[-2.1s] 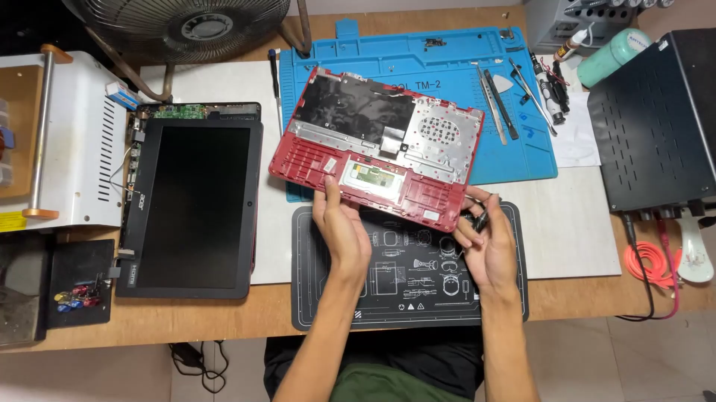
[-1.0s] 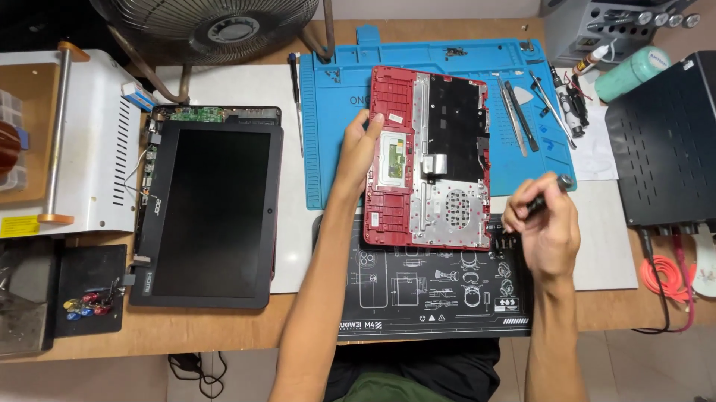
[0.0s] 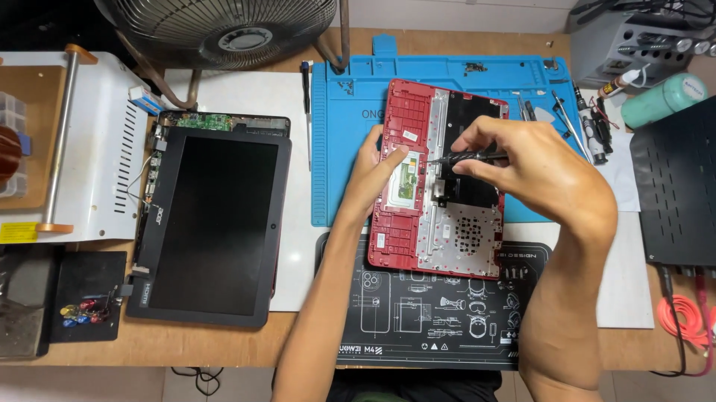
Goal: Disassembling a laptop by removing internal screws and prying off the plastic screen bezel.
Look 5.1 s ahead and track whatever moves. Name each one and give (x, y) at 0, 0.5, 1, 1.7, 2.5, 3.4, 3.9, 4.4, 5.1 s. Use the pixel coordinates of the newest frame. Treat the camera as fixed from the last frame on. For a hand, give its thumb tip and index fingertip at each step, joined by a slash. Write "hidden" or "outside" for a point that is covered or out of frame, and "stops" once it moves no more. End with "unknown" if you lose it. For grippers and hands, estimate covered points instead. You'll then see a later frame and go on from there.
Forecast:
black precision screwdriver: (464, 160) (455, 141) (452, 140) (450, 140) (446, 137) (446, 138) (445, 140) (446, 146) (448, 147)
left hand: (410, 145)/(395, 117) (411, 147)/(404, 124) (409, 148)/(403, 130) stops
right hand: (456, 171)/(460, 157) (438, 155)/(447, 147) (448, 153)/(444, 143) (440, 143)/(445, 145) (439, 142)/(441, 137) (443, 145)/(437, 135) (444, 141)/(437, 134) (440, 153)/(435, 135) (442, 159)/(438, 136)

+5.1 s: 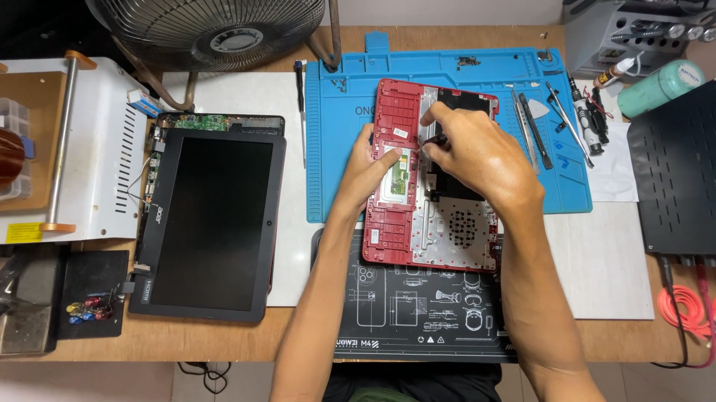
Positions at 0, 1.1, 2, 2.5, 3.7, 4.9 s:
black precision screwdriver: (439, 138) (447, 135) (451, 113) (581, 75) (568, 107) (425, 128)
left hand: (403, 149)/(396, 127) (413, 151)/(418, 128) (416, 149)/(416, 144) (416, 149)/(415, 151) (418, 148)/(418, 149) (409, 143)/(416, 143)
right hand: (433, 151)/(429, 128) (447, 149)/(438, 124) (455, 126)/(446, 106) (574, 87)/(584, 73) (558, 126)/(572, 128) (413, 153)/(411, 143)

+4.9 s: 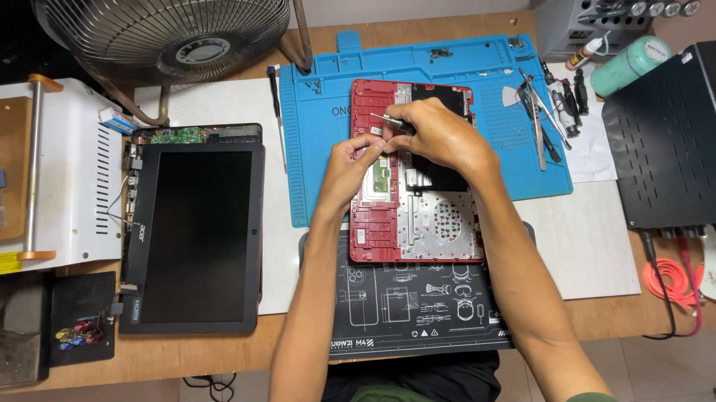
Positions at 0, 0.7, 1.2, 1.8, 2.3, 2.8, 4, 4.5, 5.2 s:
black precision screwdriver: (401, 124) (400, 122) (416, 110) (526, 71) (520, 77) (511, 84) (517, 78) stops
right hand: (391, 150)/(388, 140) (394, 140)/(390, 132) (405, 123)/(411, 119) (513, 67)/(510, 77) (505, 74)/(506, 79) (493, 86)/(495, 83) (510, 72)/(512, 79) (505, 74)/(505, 77) (509, 79)/(504, 76)

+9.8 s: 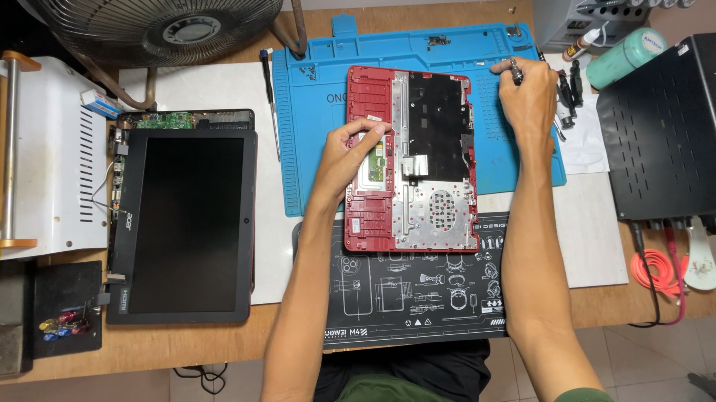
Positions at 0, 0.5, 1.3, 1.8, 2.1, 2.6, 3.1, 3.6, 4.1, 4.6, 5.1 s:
red laptop palmrest and keyboard assembly: (411, 160) (410, 159) (411, 160) (412, 161) (411, 160) (410, 160) (411, 159) (411, 153) (404, 145) stops
black precision screwdriver: (517, 74) (516, 73) (509, 72) (504, 70) (512, 68) (530, 60) (516, 53) (475, 78) (421, 148) (412, 157) (400, 156)
left hand: (385, 126)/(394, 128) (385, 126)/(393, 127) (386, 127)/(393, 129) (387, 126)/(394, 128) (386, 126)/(394, 130) (385, 127)/(393, 127) (356, 114)/(341, 91) (371, 122)/(354, 105) (359, 116)/(362, 100) (357, 116)/(360, 102) (354, 115)/(357, 105)
right hand: (512, 73)/(493, 71) (510, 73)/(493, 70) (497, 69)/(494, 74) (495, 68)/(499, 74) (501, 59)/(499, 69) (521, 48)/(516, 50) (507, 51)/(526, 15) (457, 78)/(453, 74) (408, 164)/(413, 162) (402, 173)/(403, 160) (398, 166)/(403, 166)

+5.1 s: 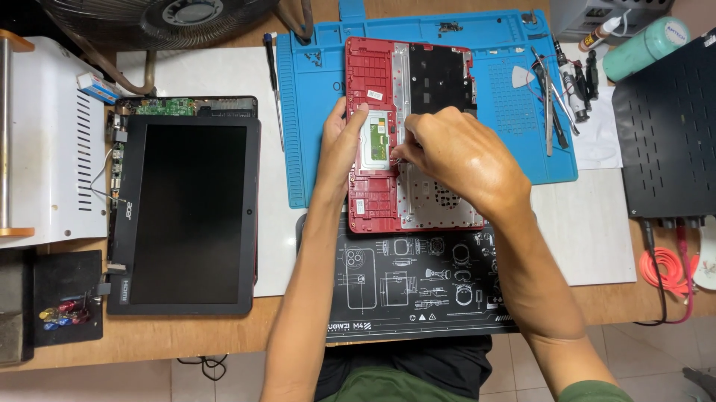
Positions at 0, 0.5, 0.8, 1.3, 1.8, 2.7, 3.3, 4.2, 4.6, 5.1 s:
right hand: (408, 156)/(413, 156) (410, 154)/(406, 142) (406, 157)/(402, 135) (413, 164)/(403, 133) (413, 160)/(404, 135) (413, 170)/(404, 132) (411, 165)/(403, 129) (414, 171)/(406, 134) (416, 163)/(410, 139) (418, 166)/(412, 135)

